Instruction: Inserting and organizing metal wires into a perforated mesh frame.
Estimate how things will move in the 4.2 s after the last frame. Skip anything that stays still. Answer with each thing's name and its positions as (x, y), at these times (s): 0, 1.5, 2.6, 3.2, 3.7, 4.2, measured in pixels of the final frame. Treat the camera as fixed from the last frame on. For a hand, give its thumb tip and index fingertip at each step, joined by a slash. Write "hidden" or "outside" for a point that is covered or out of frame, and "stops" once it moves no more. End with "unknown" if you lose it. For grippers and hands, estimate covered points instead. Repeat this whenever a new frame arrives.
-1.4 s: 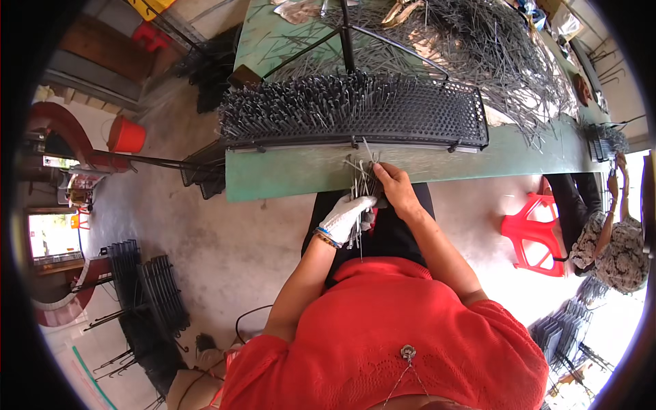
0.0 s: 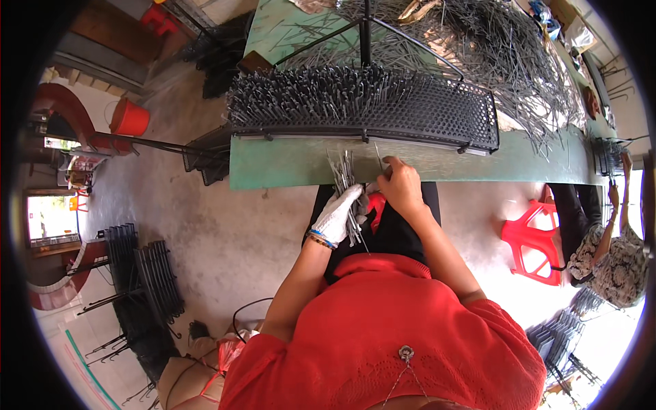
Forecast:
bundle of metal wires: (348, 193) (301, 162) (330, 160) (367, 167) (379, 181) (377, 182)
thin metal wire: hidden hidden (390, 124) (396, 84) (380, 86) (384, 86)
left hand: (357, 188)/(362, 195) (313, 151)/(308, 147) (341, 158)/(334, 151) (383, 183)/(380, 180) (396, 198)/(398, 194) (392, 202)/(395, 195)
right hand: (383, 172)/(384, 163) (358, 170)/(336, 180) (392, 117)/(407, 93) (402, 87)/(411, 63) (391, 89)/(391, 70) (396, 85)/(394, 72)

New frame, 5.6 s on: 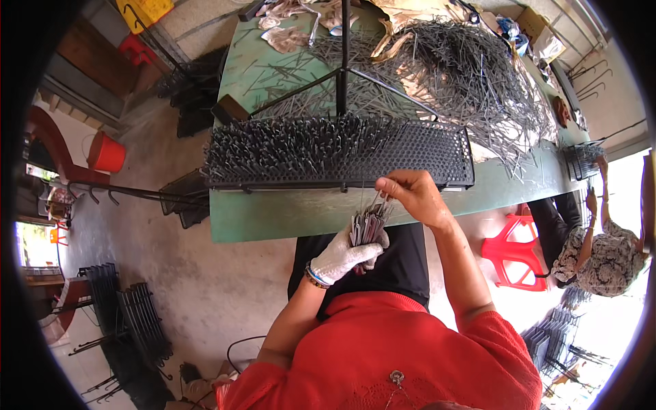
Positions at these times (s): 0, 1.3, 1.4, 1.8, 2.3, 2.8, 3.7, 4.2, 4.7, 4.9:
bundle of metal wires: (366, 231) (351, 229) (351, 229) (351, 229) (350, 230) (353, 231) (357, 233) (357, 232) (361, 237) (365, 235)
thin metal wire: (375, 200) (356, 145) (356, 145) hidden hidden hidden hidden hidden hidden hidden
left hand: (379, 249)/(382, 238) (365, 246)/(368, 242) (365, 246)/(368, 241) (364, 247)/(367, 242) (364, 247)/(367, 243) (367, 249)/(370, 241) (369, 251)/(374, 238) (368, 251)/(372, 239) (371, 255)/(378, 233) (375, 256)/(382, 235)
right hand: (380, 181)/(379, 189) (367, 133)/(367, 126) (365, 133)/(367, 127) (353, 144)/(356, 134) (380, 139)/(380, 126) (372, 150)/(370, 141) (368, 145)/(371, 140) (369, 143)/(376, 141) (370, 167)/(368, 172) (367, 188)/(362, 193)

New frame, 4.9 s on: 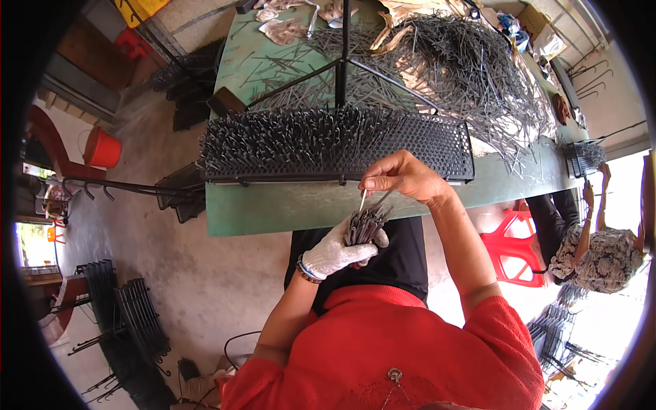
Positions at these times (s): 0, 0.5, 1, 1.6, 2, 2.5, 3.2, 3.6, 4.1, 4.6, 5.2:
bundle of metal wires: (363, 229) (355, 223) (352, 222) (353, 223) (349, 222) (342, 224) (293, 196) (298, 208) (337, 225) stops
thin metal wire: (363, 201) (376, 135) (366, 137) hidden hidden hidden hidden hidden hidden hidden hidden
thin metal wire: hidden (364, 184) (361, 186) (362, 186) (356, 183) (372, 151) (368, 141) (366, 143) hidden hidden hidden
left hand: (374, 250)/(381, 229) (368, 241)/(374, 237) (366, 235)/(370, 235) (366, 239)/(369, 238) (364, 238)/(367, 236) (358, 233)/(358, 232) (304, 195)/(290, 186) (313, 208)/(313, 204) (346, 229)/(352, 229) (350, 230)/(354, 229) (350, 226)/(355, 225)
right hand: (366, 181)/(360, 186) (387, 129)/(387, 119) (379, 131)/(379, 122) (367, 142)/(365, 131) (366, 158)/(368, 151) (393, 130)/(388, 129) (381, 135)/(381, 128) (379, 135)/(379, 130) (375, 139)/(374, 134) (370, 146)/(368, 136) (355, 181)/(355, 178)

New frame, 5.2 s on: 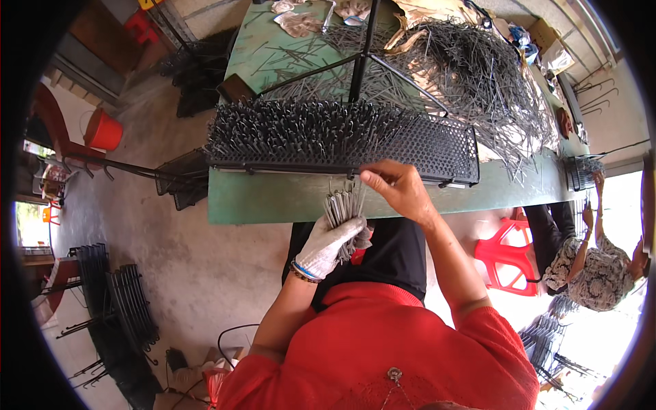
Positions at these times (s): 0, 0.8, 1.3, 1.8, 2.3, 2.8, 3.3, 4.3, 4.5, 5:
bundle of metal wires: (344, 215) (345, 219) (342, 218) (340, 213) (348, 219) (343, 220) (343, 219) (382, 200) (387, 196) (385, 203)
thin metal wire: (360, 191) (366, 138) (356, 149) hidden hidden hidden hidden hidden hidden hidden
thin metal wire: hidden hidden hidden (350, 196) (371, 136) (355, 151) (354, 155) hidden hidden hidden
thin metal wire: hidden hidden hidden hidden hidden hidden hidden (430, 143) (422, 123) (403, 120)
left hand: (358, 220)/(362, 220) (358, 227)/(361, 220) (357, 224)/(357, 218) (353, 217)/(356, 211) (359, 225)/(363, 220) (360, 224)/(360, 219) (359, 222)/(360, 219) (397, 206)/(398, 204) (401, 202)/(402, 202) (398, 207)/(399, 209)
right hand: (366, 175)/(365, 172) (376, 132)/(377, 124) (362, 146)/(363, 137) (354, 185)/(356, 181) (382, 131)/(384, 120) (363, 145)/(364, 136) (362, 143)/(366, 138) (448, 130)/(445, 125) (439, 115)/(441, 108) (416, 116)/(418, 109)

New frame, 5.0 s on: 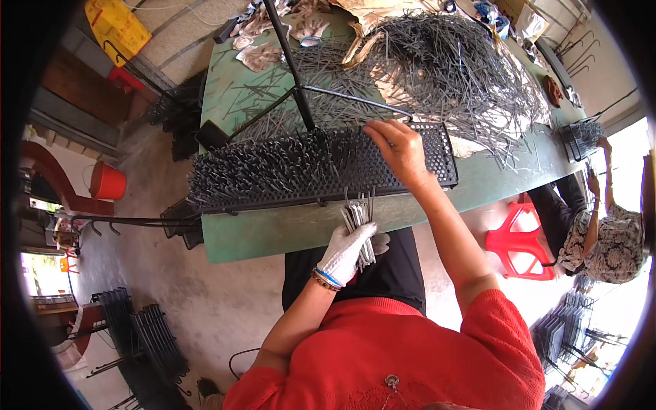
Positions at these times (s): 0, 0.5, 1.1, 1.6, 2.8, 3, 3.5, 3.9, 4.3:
bundle of metal wires: (360, 223) (359, 220) (369, 216) (373, 220) (372, 220) (373, 221) (374, 221) (376, 217) (378, 215)
thin metal wire: hidden (364, 202) (397, 135) (390, 126) hidden hidden hidden hidden hidden
left hand: (372, 226)/(375, 226) (371, 219)/(377, 219) (382, 218)/(386, 220) (386, 222)/(389, 224) (385, 224)/(389, 225) (385, 224)/(389, 225) (386, 224)/(391, 224) (387, 220)/(392, 220) (392, 221)/(395, 222)
right hand: (372, 131)/(372, 123) (369, 182)/(373, 177) (408, 120)/(409, 118) (403, 114)/(406, 108) (388, 122)/(388, 108) (385, 123)/(385, 112) (385, 119)/(386, 112) (388, 118)/(391, 111) (391, 124)/(391, 117)

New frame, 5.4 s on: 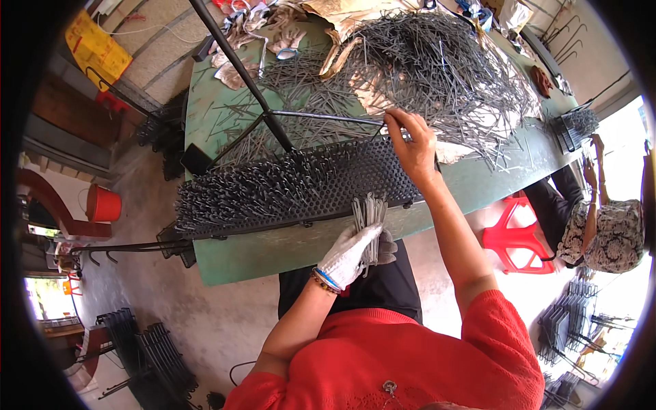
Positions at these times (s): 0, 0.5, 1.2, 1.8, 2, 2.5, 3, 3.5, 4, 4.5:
thin metal wire: hidden hidden hidden hidden hidden hidden (371, 198) (394, 137) (383, 133) hidden
right hand: (390, 119)/(392, 111) (384, 126)/(385, 119) (373, 138)/(378, 133) (373, 137)/(380, 137) (369, 140)/(375, 140) (371, 143)/(376, 134) (375, 191)/(377, 190) (407, 124)/(405, 126) (390, 120)/(391, 115) (381, 142)/(380, 132)

